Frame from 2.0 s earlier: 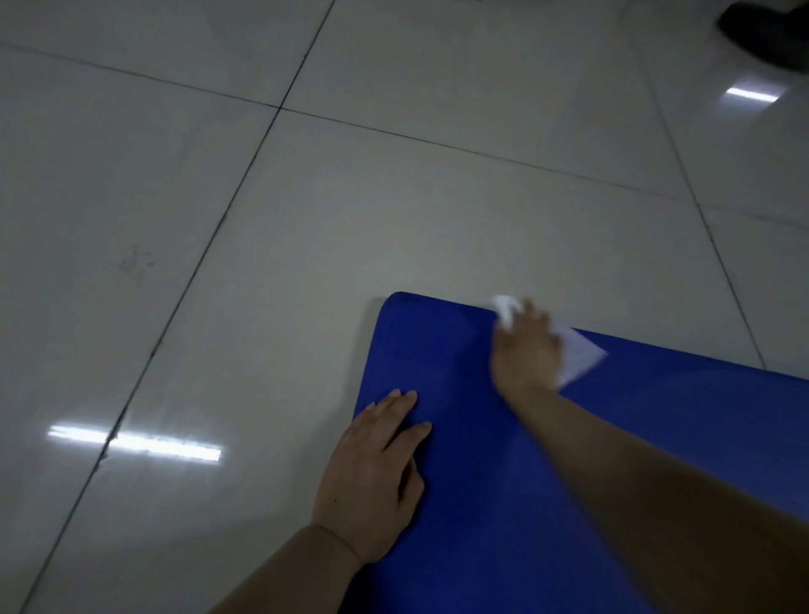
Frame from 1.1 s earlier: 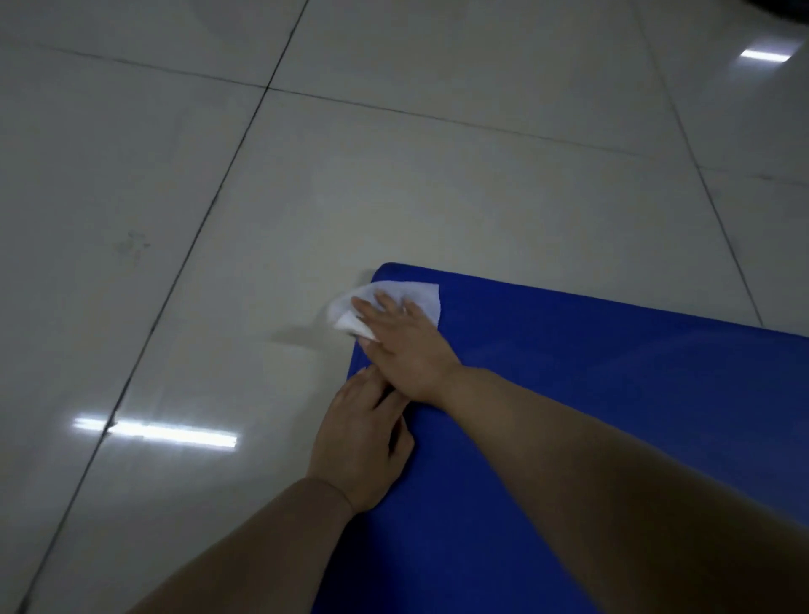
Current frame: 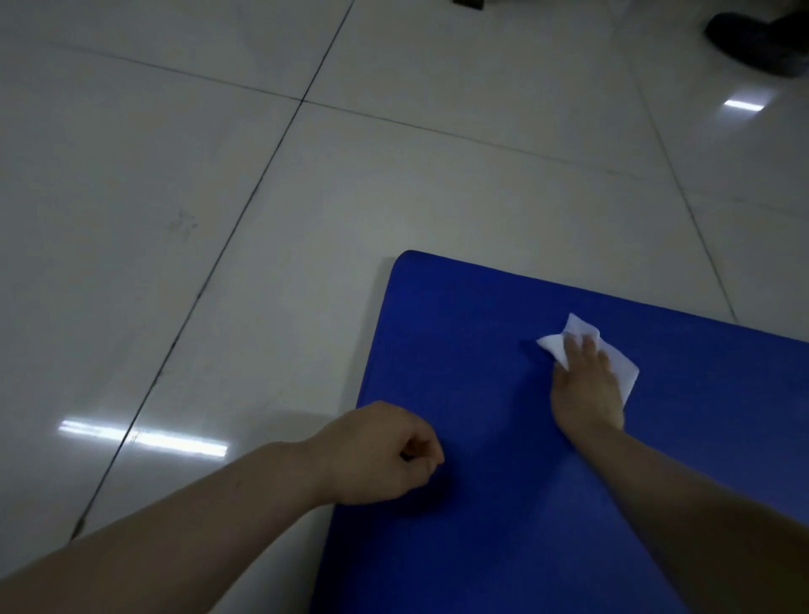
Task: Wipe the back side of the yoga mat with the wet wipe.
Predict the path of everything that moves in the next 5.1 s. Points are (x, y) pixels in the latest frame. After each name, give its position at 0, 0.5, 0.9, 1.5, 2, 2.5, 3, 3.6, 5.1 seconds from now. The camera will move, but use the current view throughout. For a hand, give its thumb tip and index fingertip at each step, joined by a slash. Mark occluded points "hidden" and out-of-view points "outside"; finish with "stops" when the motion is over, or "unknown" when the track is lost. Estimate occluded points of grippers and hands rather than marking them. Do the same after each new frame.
white wet wipe: (590, 354) (436, 360) (468, 366) (501, 364) (414, 373) (512, 328) (539, 285) (527, 344) (429, 410)
left hand: (437, 460)/(448, 461) (419, 507)/(430, 496) (419, 482)/(437, 473) (409, 518)/(426, 497) (399, 515)/(428, 495) (422, 438)/(436, 411) (418, 441)/(438, 413) (415, 440)/(434, 413) (381, 518)/(411, 495)
right hand: (564, 366)/(572, 336) (437, 393)/(408, 347) (448, 392)/(446, 348) (503, 390)/(487, 345) (445, 411)/(388, 368) (507, 358)/(498, 313) (547, 320)/(537, 274) (526, 377)/(520, 331) (459, 447)/(411, 392)

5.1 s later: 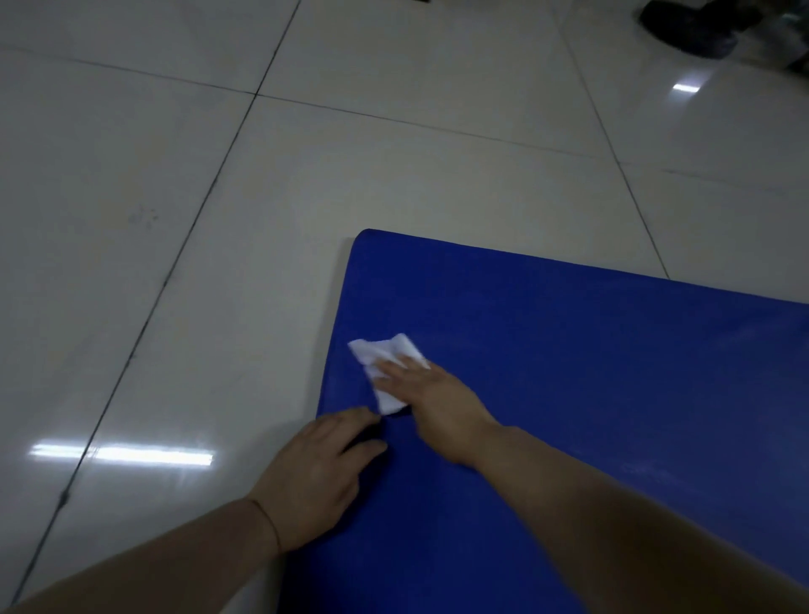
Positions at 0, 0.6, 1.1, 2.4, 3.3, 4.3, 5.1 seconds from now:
white wet wipe: (389, 367) (409, 383) (365, 427) (422, 422) (463, 409) (413, 471) (409, 528)
left hand: (350, 464)/(377, 444) (336, 441)/(344, 423) (322, 424)/(335, 426) (311, 398)/(329, 387) (309, 399)/(327, 391) (318, 402)/(337, 395) (323, 415)/(344, 413)
right hand: (419, 399)/(371, 352) (425, 427)/(394, 371) (357, 522)/(335, 438) (422, 517)/(407, 441) (443, 453)/(457, 387) (422, 553)/(398, 473) (391, 595)/(389, 531)

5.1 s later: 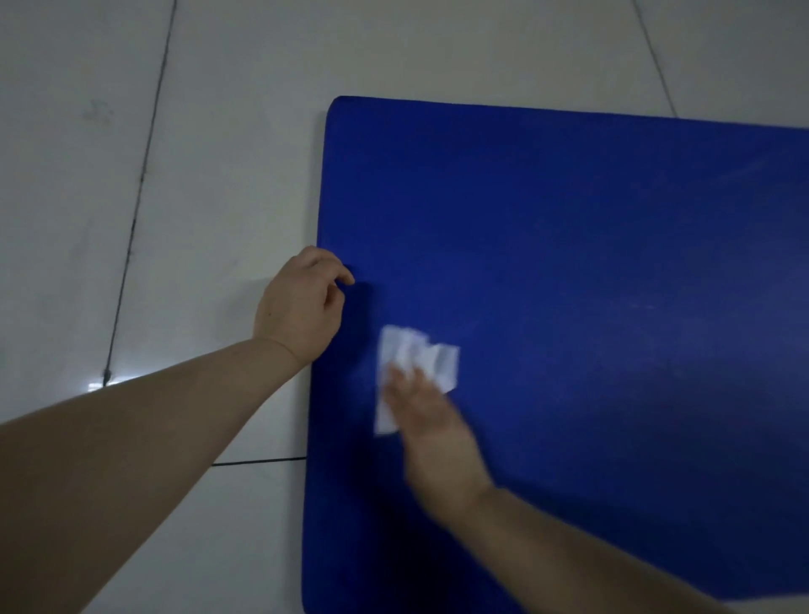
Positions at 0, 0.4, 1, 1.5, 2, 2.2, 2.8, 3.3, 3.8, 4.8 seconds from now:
white wet wipe: (412, 371) (427, 326) (434, 295) (420, 414) (424, 408) (420, 409) (432, 362) (392, 428) (388, 370) (389, 460)
left hand: (320, 284)/(340, 282) (324, 285)/(341, 283) (349, 295)/(367, 286) (383, 328)/(394, 287) (362, 339)/(398, 288) (361, 346)/(395, 289) (347, 358)/(364, 318) (336, 430)/(334, 363) (307, 414)/(318, 364) (321, 390)/(347, 352)
right hand: (400, 420)/(395, 376) (425, 403)/(409, 341) (445, 339)/(447, 284) (449, 502)/(411, 428) (442, 466)/(398, 401) (439, 467)/(394, 404) (437, 396)/(415, 387) (431, 451)/(394, 425) (397, 408)/(387, 376) (360, 500)/(345, 475)

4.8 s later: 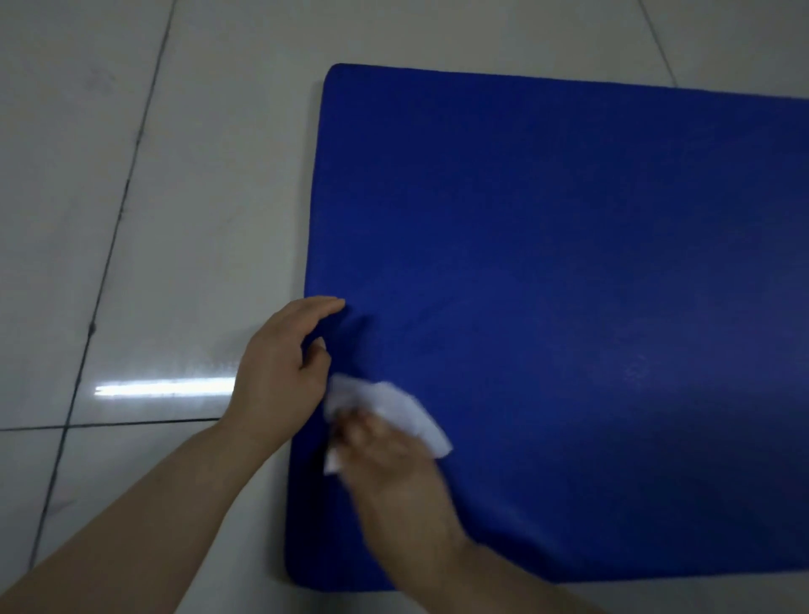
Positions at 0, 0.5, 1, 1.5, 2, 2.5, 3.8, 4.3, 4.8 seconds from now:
white wet wipe: (382, 418) (398, 401) (407, 491) (426, 533) (426, 509) (340, 498) (497, 412) (550, 318) (574, 106)
left hand: (312, 339)/(339, 301) (305, 337)/(336, 299) (298, 351)/(329, 314) (317, 356)/(348, 323) (327, 365)/(358, 333) (333, 347)/(365, 316) (419, 357)/(450, 335) (479, 198)/(484, 161) (472, 160)/(463, 129)
right hand: (351, 456)/(336, 434) (373, 453)/(356, 437) (404, 557)/(359, 527) (458, 590)/(413, 579) (458, 536)/(404, 534) (357, 550)/(316, 542) (516, 461)/(467, 420) (565, 286)/(539, 292) (583, 99)/(584, 63)

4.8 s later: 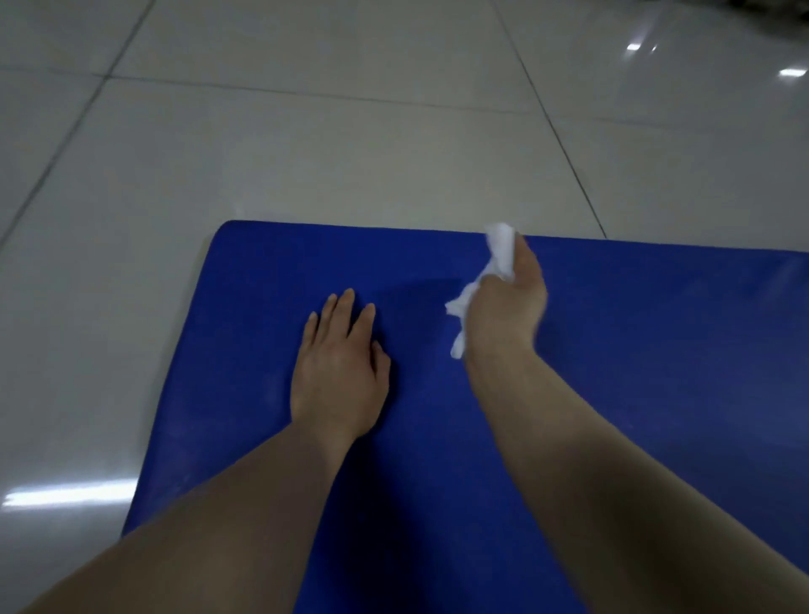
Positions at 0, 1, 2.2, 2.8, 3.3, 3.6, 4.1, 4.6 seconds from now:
white wet wipe: (483, 286) (426, 236) (482, 262) (512, 283) (512, 256) (466, 220) (551, 247) (419, 292)
left hand: (373, 337)/(365, 297) (360, 328)/(352, 304) stops
right hand: (491, 281)/(490, 241) (441, 265)/(432, 224) (498, 286)/(491, 251) (523, 306)/(520, 270) (521, 281)/(534, 248) (479, 229)/(481, 214) (586, 273)/(570, 242) (412, 327)/(409, 297)

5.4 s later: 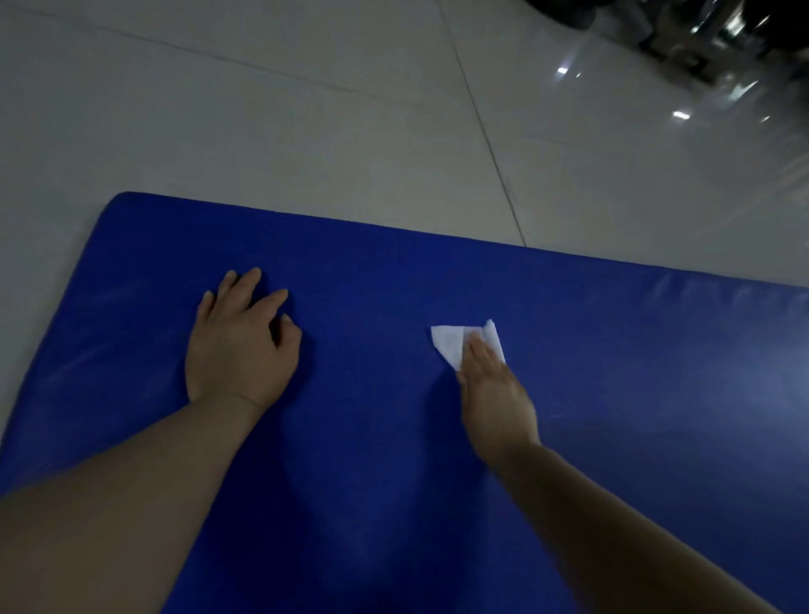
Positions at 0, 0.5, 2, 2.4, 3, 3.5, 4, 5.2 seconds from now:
white wet wipe: (469, 346) (352, 381) (437, 438) (345, 481) (363, 539) (577, 546) (536, 572) outside
left hand: (278, 317)/(275, 293) (251, 431)/(264, 392) (248, 476)/(263, 441) (243, 468)/(261, 435) (242, 474)/(259, 435) (238, 589)/(251, 521) (239, 592)/(251, 517) outside
right hand: (465, 376)/(473, 326) (345, 406)/(345, 375) (480, 535)/(450, 451) (329, 540)/(330, 460) outside/(342, 528) (570, 582)/(587, 517) outside/(563, 554) outside

